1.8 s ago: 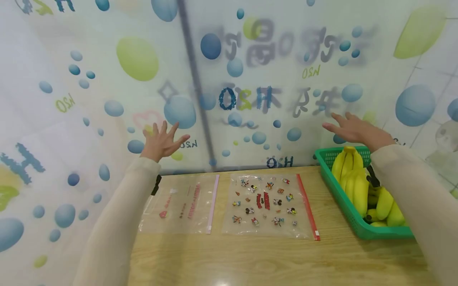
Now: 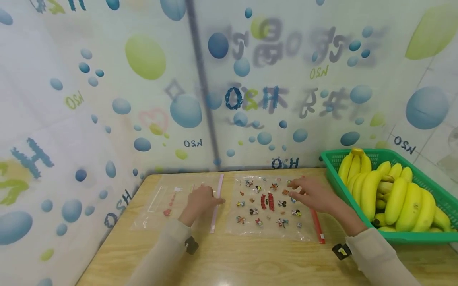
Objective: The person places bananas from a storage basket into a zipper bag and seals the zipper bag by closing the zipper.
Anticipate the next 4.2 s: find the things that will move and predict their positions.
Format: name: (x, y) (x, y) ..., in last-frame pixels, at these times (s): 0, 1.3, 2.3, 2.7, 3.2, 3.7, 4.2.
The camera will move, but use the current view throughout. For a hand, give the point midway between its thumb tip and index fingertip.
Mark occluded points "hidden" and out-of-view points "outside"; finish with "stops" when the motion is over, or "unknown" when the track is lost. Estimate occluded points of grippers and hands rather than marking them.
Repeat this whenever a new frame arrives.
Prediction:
clear zipper bag with pink zip strip: (179, 203) (205, 208) (225, 210) (232, 210) (234, 212) (236, 216) (238, 211)
left hand: (214, 202) (235, 195) (247, 191) (237, 187) (242, 186) (238, 195) (231, 185)
right hand: (283, 192) (258, 194) (249, 193) (254, 194) (253, 193) (253, 195) (257, 198)

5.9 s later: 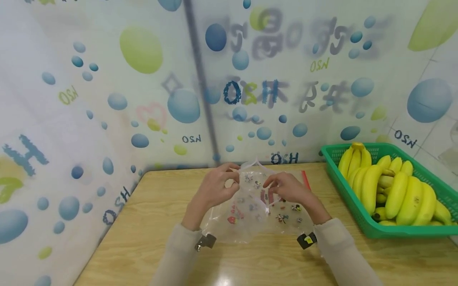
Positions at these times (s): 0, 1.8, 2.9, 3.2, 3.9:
yellow banana bunch: (354, 160) hidden (346, 137) (332, 142) (299, 160)

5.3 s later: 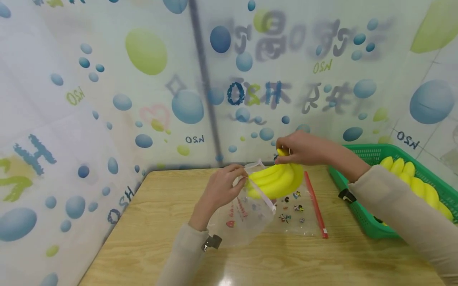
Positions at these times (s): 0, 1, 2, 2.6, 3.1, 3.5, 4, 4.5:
clear zipper bag with pink zip strip: (240, 211) (236, 208) (216, 195) (217, 193) (228, 199) (231, 203) (231, 204) (232, 207)
yellow banana bunch: (277, 180) (260, 198) (246, 198) (235, 199) (233, 204) (230, 211) (228, 213) (227, 214)
left hand: (243, 179) (243, 176) (240, 171) stops
right hand: (276, 161) (261, 183) (255, 180) (247, 186) (246, 193) (246, 196) (241, 197) (237, 185)

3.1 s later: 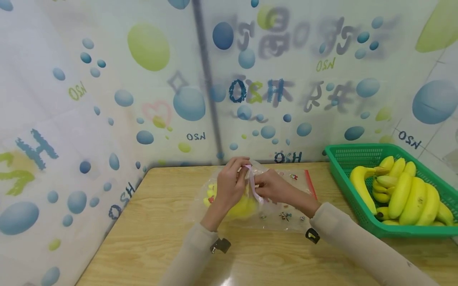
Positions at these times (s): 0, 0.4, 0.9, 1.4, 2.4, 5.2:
clear zipper bag with pink zip strip: (229, 197) (232, 200) (233, 201) (233, 204) (234, 203) (240, 202)
yellow banana bunch: (234, 202) (231, 208) (229, 210) (228, 211) (228, 210) (233, 210)
left hand: (246, 166) (246, 166) (245, 165) (244, 166) (239, 168) (235, 168)
right hand: (247, 191) (247, 194) (242, 194) (239, 183) (245, 177) (374, 173)

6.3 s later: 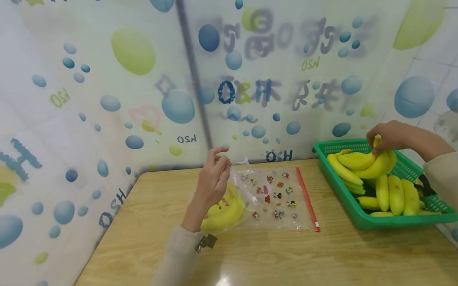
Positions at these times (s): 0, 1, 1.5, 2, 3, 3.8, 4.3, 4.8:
clear zipper bag with pink zip strip: (229, 203) (225, 203) (224, 204) (225, 204) (223, 202) (221, 202) stops
yellow banana bunch: (224, 212) (222, 212) (221, 211) (221, 211) (220, 212) (219, 215) (218, 217) (217, 219)
yellow banana bunch: hidden (292, 161) (271, 174) (260, 178) (251, 182) (245, 185) (240, 188) (236, 190)

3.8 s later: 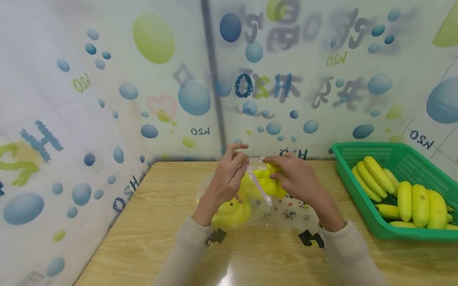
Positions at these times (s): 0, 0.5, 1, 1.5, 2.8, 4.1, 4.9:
yellow banana bunch: (260, 184) (255, 186) (251, 188) (245, 190) (231, 193) stops
right hand: (263, 168) (261, 178) (255, 180) (251, 181) (247, 178) (246, 182) (276, 168)

